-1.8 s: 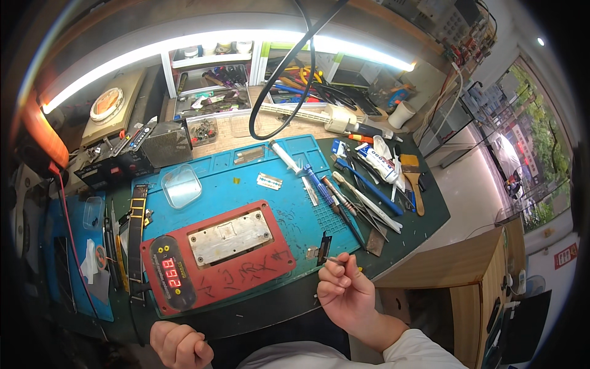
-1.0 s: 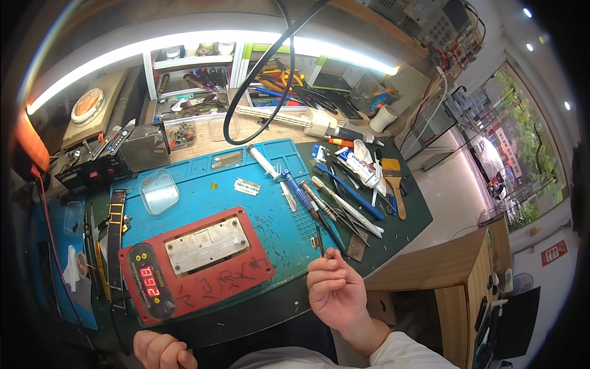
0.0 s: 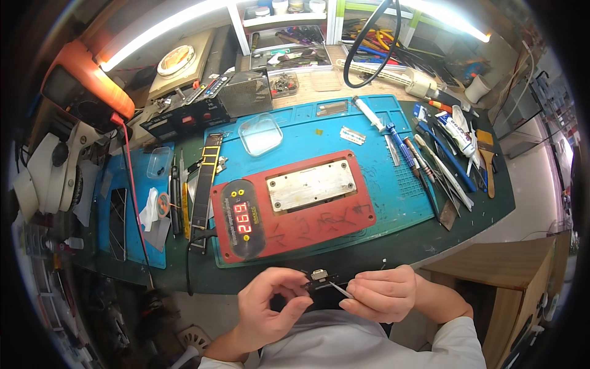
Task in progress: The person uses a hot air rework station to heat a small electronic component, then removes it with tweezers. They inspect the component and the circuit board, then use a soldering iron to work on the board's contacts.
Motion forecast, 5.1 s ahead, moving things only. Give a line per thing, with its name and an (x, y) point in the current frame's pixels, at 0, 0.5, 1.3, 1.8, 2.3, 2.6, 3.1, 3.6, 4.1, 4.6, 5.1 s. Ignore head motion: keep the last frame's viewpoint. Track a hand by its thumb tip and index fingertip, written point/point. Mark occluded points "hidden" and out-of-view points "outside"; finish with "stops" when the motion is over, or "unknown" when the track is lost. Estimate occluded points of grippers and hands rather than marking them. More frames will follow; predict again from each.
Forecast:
small black circuit board with metal connector: (319, 280) (317, 278) (325, 289) (332, 292) (339, 291) (333, 274) (271, 232) (292, 231) (313, 240) (348, 214) (349, 201)
metal tweezers with yellow band: (351, 296) (348, 295) (367, 282) (366, 285) (371, 287) (387, 279) (361, 293) (351, 280) (359, 282) (382, 258) (395, 230)
left hand: (311, 299)/(296, 274) (301, 287)/(298, 276) (304, 292)/(310, 297) (313, 295)/(318, 295) (319, 286)/(322, 285) (312, 274)/(315, 269) (254, 237)/(252, 233) (274, 230)/(275, 222) (298, 237)/(297, 227) (307, 239)/(320, 229) (320, 232)/(336, 218)
right hand: (347, 299)/(346, 298) (347, 296)/(341, 298) (348, 281)/(350, 277) (349, 282)/(350, 282) (349, 284)/(356, 282) (364, 276)/(373, 268) (342, 293)/(350, 283) (342, 274)/(340, 269) (349, 276)/(348, 271) (380, 253)/(374, 245) (392, 228)/(386, 225)

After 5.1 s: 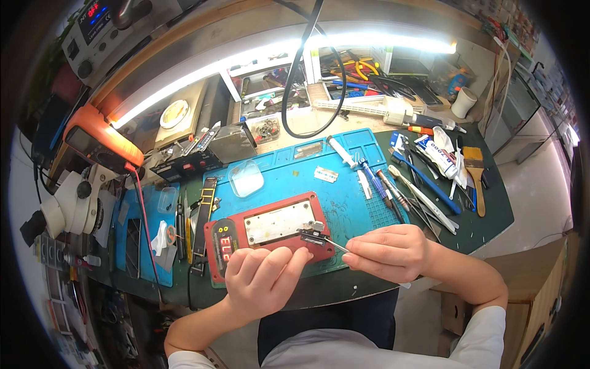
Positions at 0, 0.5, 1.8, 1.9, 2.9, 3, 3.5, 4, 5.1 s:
small black circuit board with metal connector: (313, 235) (317, 238) (314, 216) (310, 215) (354, 225) stops
metal tweezers with yellow band: (360, 259) (370, 255) (379, 209) (376, 207) (389, 254) (398, 256) (411, 260) (404, 262) (416, 256)
left hand: (291, 261)/(301, 250) (295, 256)/(299, 244) (276, 258)/(253, 241) (269, 254)/(248, 241) (165, 260)/(161, 253) (162, 273)/(158, 266) (205, 305)/(193, 298) (202, 308)/(193, 302) (247, 276)/(233, 201)
right hand: (359, 258)/(349, 255) (362, 251)/(355, 253) (376, 203)/(356, 209) (372, 199)/(352, 206) (386, 252)/(382, 244) (393, 258)/(390, 250) (403, 250)/(400, 247) (395, 253)/(396, 249) (406, 243)/(408, 237)

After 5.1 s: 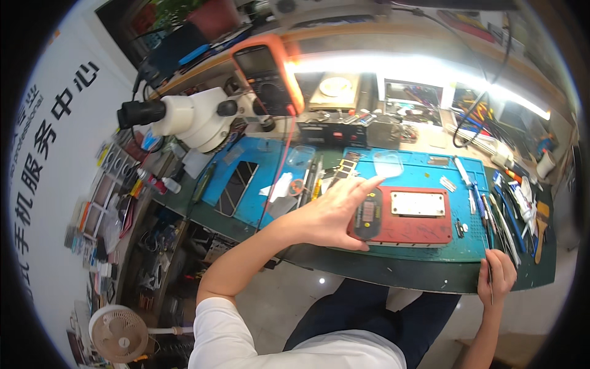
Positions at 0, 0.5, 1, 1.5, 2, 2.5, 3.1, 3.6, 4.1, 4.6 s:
small black circuit board with metal connector: (460, 228) (460, 228) (460, 228) (460, 228) (460, 228) (460, 228) (460, 228) (456, 231) (434, 214) (440, 217)
metal tweezers with yellow band: (490, 272) (491, 269) (494, 263) (494, 263) (493, 267) (493, 261) (482, 198) (487, 194) (469, 214) (468, 220)
red heating plate with digital display: (402, 216) (379, 220) (182, 234) (183, 200) (188, 190) (187, 188) (196, 186) stops
left hand: (362, 246)/(382, 175) (347, 269)/(328, 192) (189, 262)/(151, 247) (186, 217)/(156, 208) (188, 207)/(159, 193) (183, 210)/(162, 197) (441, 229)/(446, 217) (445, 225)/(445, 218) (422, 207)/(420, 199) (424, 221)/(424, 209)
right hand: (485, 260)/(490, 253) (488, 255)/(491, 249) (491, 254)/(493, 246) (492, 255)/(493, 247) (492, 259)/(494, 251) (485, 252)/(490, 240) (473, 192)/(476, 188) (478, 186)/(480, 182) (453, 207)/(453, 200) (450, 222)/(449, 211)

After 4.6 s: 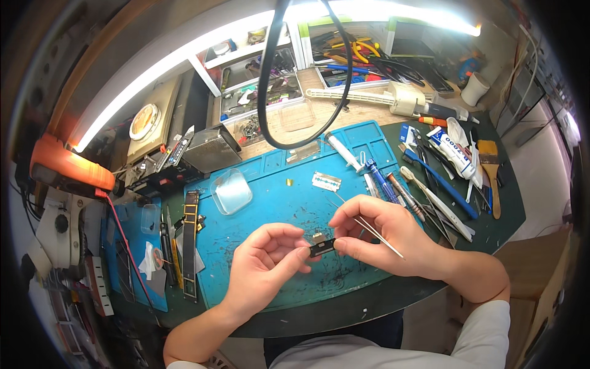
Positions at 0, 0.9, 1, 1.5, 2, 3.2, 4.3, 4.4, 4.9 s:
metal tweezers with yellow band: (371, 229) (366, 221) (370, 233) (371, 235) (373, 238) (375, 239) (372, 238) stops
left hand: (303, 252)/(300, 233) (299, 252)/(309, 244) (300, 252)/(310, 246) stops
right hand: (340, 244)/(336, 226) (340, 253)/(337, 228) (340, 260)/(338, 236) unknown

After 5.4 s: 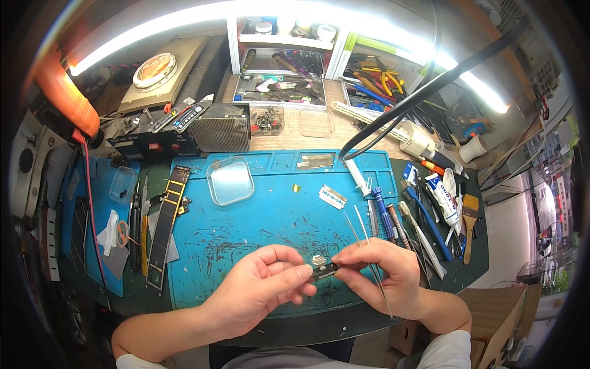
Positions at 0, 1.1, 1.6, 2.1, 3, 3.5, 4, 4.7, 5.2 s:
small black circuit board with metal connector: (323, 269) (325, 275) (327, 276) (324, 277) (323, 269) (301, 235) (284, 246) (293, 250) (289, 247)
metal tweezers with yellow band: (372, 262) (365, 266) (364, 270) (363, 272) (363, 265) (410, 216) (397, 228) hidden hidden
left hand: (301, 268)/(301, 260) (310, 286)/(307, 259) (308, 285)/(313, 271) (308, 290)/(314, 268) (305, 275)/(305, 252) (284, 241)/(290, 235) (265, 248)/(274, 244) (281, 248)/(288, 244) (275, 247)/(284, 241)
right hand: (336, 275)/(341, 257) (344, 275)/(334, 268) (345, 275)/(336, 268) (342, 278)/(337, 267) (340, 273)/(335, 253) (404, 204)/(401, 188) (398, 215)/(396, 203) (262, 205)/(256, 168) (296, 253)/(296, 235)

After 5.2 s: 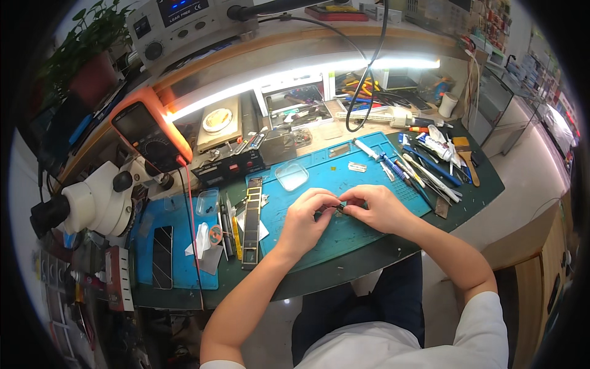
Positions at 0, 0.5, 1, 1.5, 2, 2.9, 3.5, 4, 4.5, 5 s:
small black circuit board with metal connector: (340, 208) (337, 211) (333, 211) (322, 216) (328, 214) (317, 199) (320, 205) (322, 204) (326, 196) (344, 186)
left hand: (331, 209)/(336, 202) (330, 206)/(328, 195) (326, 210)/(324, 194) (316, 210)/(314, 198) (322, 211)/(321, 195) (307, 207)/(304, 200) (306, 205)/(308, 197) unknown
right hand: (346, 211)/(342, 200) (351, 202)/(345, 200) (359, 95)/(338, 111) (357, 118)/(347, 129) (355, 191)/(352, 186) (331, 190)/(325, 186) (335, 199)/(325, 193) (336, 199)/(326, 194) (341, 193)/(332, 189) (355, 169)/(353, 167)

